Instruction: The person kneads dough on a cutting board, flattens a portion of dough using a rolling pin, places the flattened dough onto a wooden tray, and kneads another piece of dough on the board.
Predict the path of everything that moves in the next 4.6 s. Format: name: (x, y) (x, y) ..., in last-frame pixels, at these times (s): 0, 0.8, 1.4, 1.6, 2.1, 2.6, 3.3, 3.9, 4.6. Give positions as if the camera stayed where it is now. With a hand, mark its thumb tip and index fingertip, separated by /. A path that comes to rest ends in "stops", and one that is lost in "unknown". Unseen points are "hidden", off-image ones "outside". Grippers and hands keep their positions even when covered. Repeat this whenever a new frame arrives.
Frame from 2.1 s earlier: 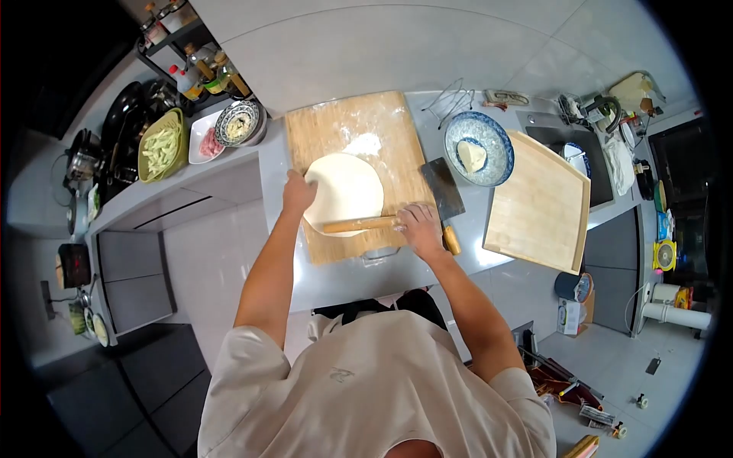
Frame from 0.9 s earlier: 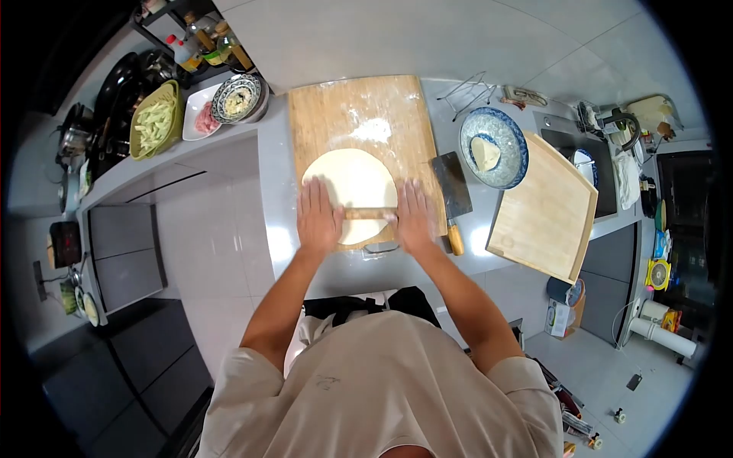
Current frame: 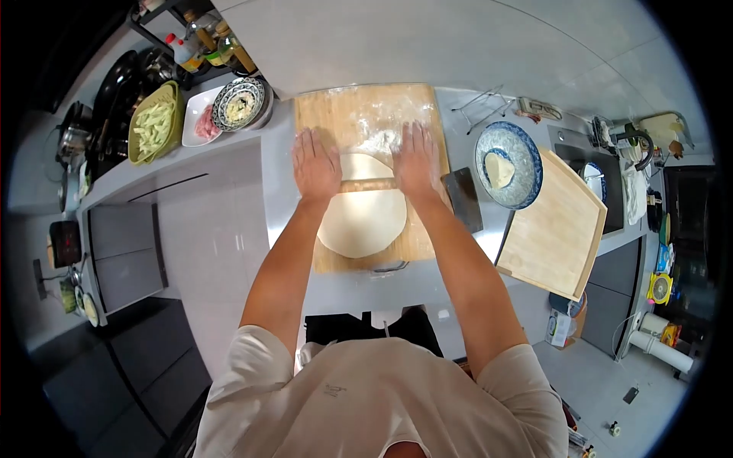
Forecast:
wooden rolling pin: (366, 184) (356, 168) (366, 220) (376, 232) (394, 218) (380, 225) (373, 197) (376, 234) (377, 208)
left hand: (334, 149)/(313, 129) (327, 139)/(311, 121) (343, 168)/(333, 157) (365, 163)/(350, 152) (343, 155)/(335, 152) (334, 237)/(331, 232) (339, 165)/(317, 143) (348, 249)/(331, 220) (346, 204)/(322, 178)
right hand: (392, 150)/(407, 124) (385, 135)/(401, 108) (400, 230)/(400, 215) (408, 245)/(410, 230) (428, 243)/(433, 229) (414, 239)/(416, 224) (399, 158)/(416, 129) (408, 241)/(413, 220) (402, 212)/(419, 179)

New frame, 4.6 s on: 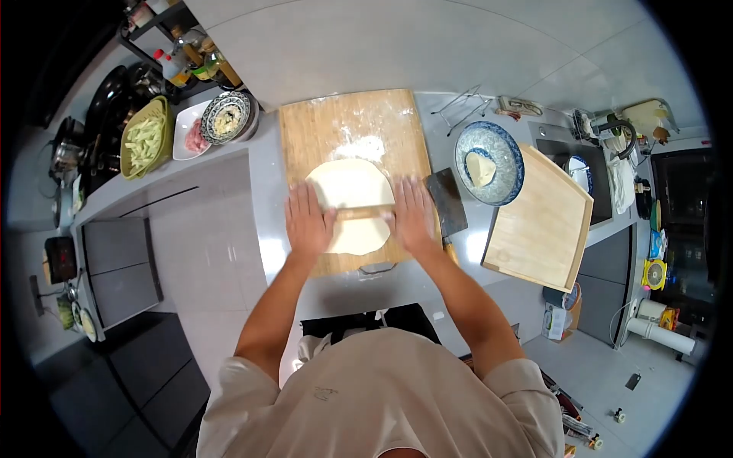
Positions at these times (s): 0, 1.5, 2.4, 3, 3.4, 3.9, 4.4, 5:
wooden rolling pin: (362, 212) (364, 216) (331, 218) (335, 167) (339, 199) (404, 154) (397, 169) (397, 169)
flat round dough sheet: (349, 205) (349, 205) (349, 205) (349, 205) (349, 205) (349, 205) (348, 204) (319, 201)
left hand: (332, 209)/(308, 185) (287, 223)/(278, 205) (294, 199)/(277, 182) (306, 139)/(290, 123) (313, 197)/(299, 175) (339, 237)/(330, 214) (338, 235)/(333, 213) (328, 203)/(336, 186)
right hand: (386, 214)/(401, 181) (396, 238)/(403, 223) (358, 212)/(365, 184) (351, 145)/(365, 116) (361, 209)/(363, 190) (413, 177)/(415, 162) (386, 196)/(396, 187) (341, 216)/(343, 208)

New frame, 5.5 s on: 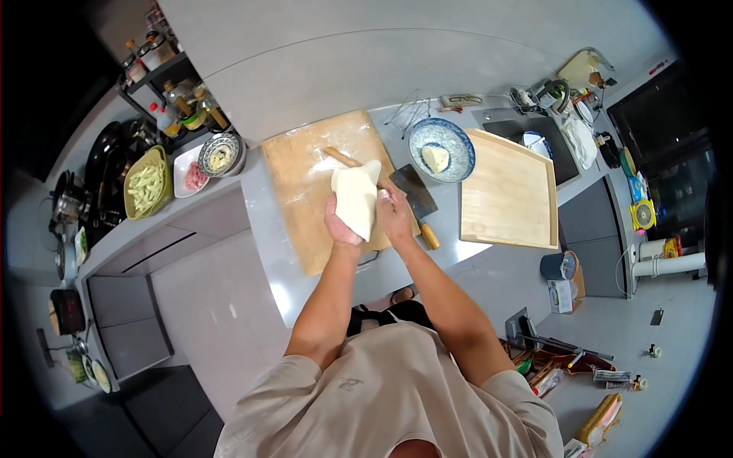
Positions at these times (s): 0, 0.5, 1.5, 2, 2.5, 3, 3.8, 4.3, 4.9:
wooden rolling pin: (362, 168) (362, 168) (362, 168) (362, 168) (362, 168) (362, 168) (373, 146) (374, 152) (374, 152)
flat round dough sheet: (356, 197) (441, 201) (502, 194) stops
left hand: (326, 191)/(352, 174) (445, 200)/(447, 185) (488, 194)/(478, 180) (481, 192)/(474, 179) (485, 200)/(485, 190) (407, 195)/(408, 186) (327, 177)/(318, 160) (324, 210)/(329, 194) (319, 201)/(319, 182)
right hand: (382, 192)/(382, 182) (459, 198)/(443, 181) (508, 202)/(512, 192) (521, 200)/(521, 200) (526, 191)/(528, 185) (421, 182)/(417, 175) (379, 165)/(380, 149) (346, 205)/(335, 191) (336, 180)/(333, 159)

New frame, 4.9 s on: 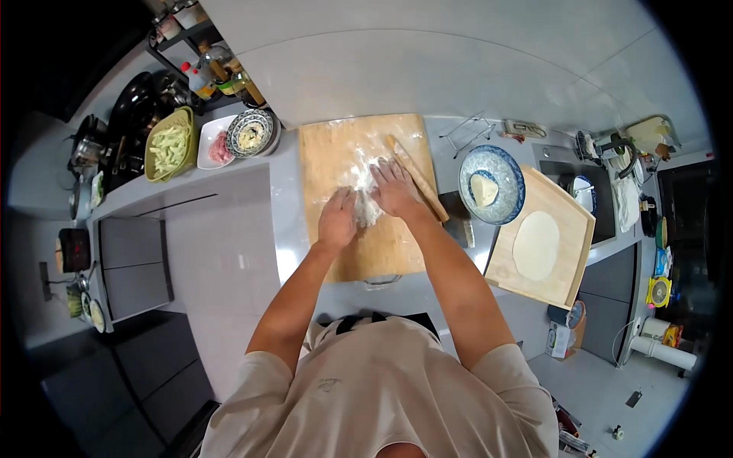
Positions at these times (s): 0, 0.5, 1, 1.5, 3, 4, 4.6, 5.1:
wooden rolling pin: (419, 179) (419, 179) (431, 191) (434, 204) stops
small lump of dough: (483, 190) (483, 190) (483, 190) (483, 190) (480, 184) (387, 241) (371, 258) (373, 229)
left hand: (350, 211)/(354, 191) (367, 230)/(373, 213) (368, 209)/(366, 186) (364, 231)/(372, 212) (444, 223)/(445, 209) (385, 224)/(378, 227) (369, 228)/(360, 237) (361, 204)/(357, 209)
right hand: (373, 191)/(374, 166) (396, 196)/(395, 179) (430, 205)/(438, 187) (380, 209)/(369, 190) (481, 192)/(487, 177) (390, 251)/(393, 241) (374, 268)/(374, 251) (377, 234)/(378, 225)

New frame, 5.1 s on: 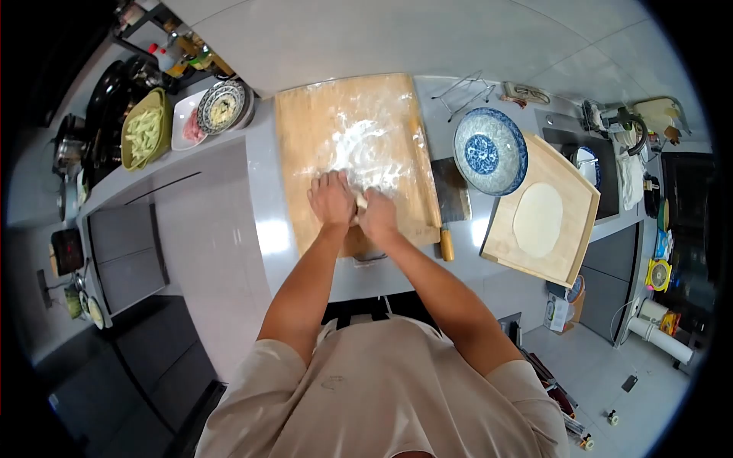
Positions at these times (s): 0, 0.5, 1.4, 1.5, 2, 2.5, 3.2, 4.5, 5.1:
small lump of dough: (359, 202) (358, 225) (364, 219) (365, 213) (357, 216) (373, 194) (369, 210) (386, 203) (358, 207)
left hand: (344, 174)/(341, 180) (347, 209)/(344, 211) (354, 195)/(351, 198) (354, 186)/(351, 189) (348, 175)/(358, 189) (363, 167)/(357, 168) (370, 219)/(374, 201) (376, 188)/(378, 176) (345, 185)/(345, 191)
right hand: (363, 207)/(364, 197) (358, 238)/(358, 215) (364, 232)/(367, 213) (364, 223)/(368, 209) (362, 225)/(359, 207) (373, 202)/(378, 192) (369, 217)/(373, 199) (386, 212)/(392, 199) (385, 207)/(401, 185)

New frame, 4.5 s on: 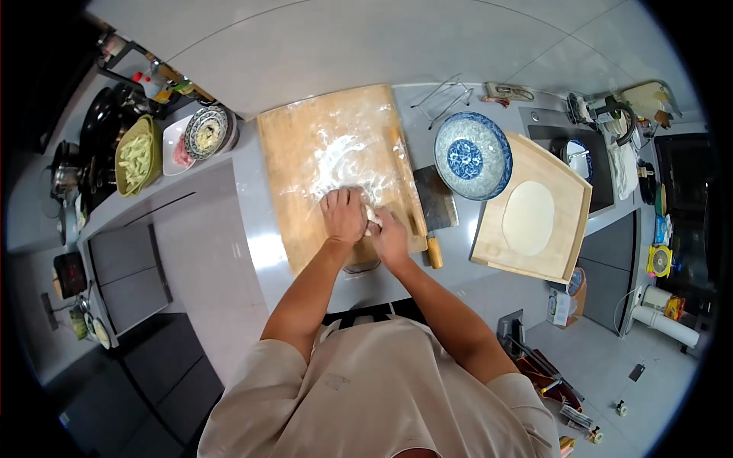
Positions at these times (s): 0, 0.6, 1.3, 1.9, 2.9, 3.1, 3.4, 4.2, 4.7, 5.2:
small lump of dough: (370, 216) (342, 223) (351, 221) (349, 193) (356, 210) (372, 228) (370, 207) (361, 212) (342, 233) (340, 201)
left hand: (359, 202)/(360, 191) (327, 203)/(330, 208) (330, 204)/(336, 210) (334, 174)/(331, 169) (336, 195)/(339, 200) (355, 202)/(357, 207) (359, 191)/(357, 190) (349, 189)/(346, 188) (325, 197)/(331, 206) (318, 173)/(318, 174)
right hand: (370, 225)/(376, 212) (368, 220)/(383, 198) (347, 227)/(350, 212) (356, 197)/(349, 187) (362, 218)/(360, 203) (373, 239)/(371, 221) (375, 217)/(375, 200) (364, 219)/(360, 201) (343, 243)/(334, 219) (347, 207)/(342, 192)

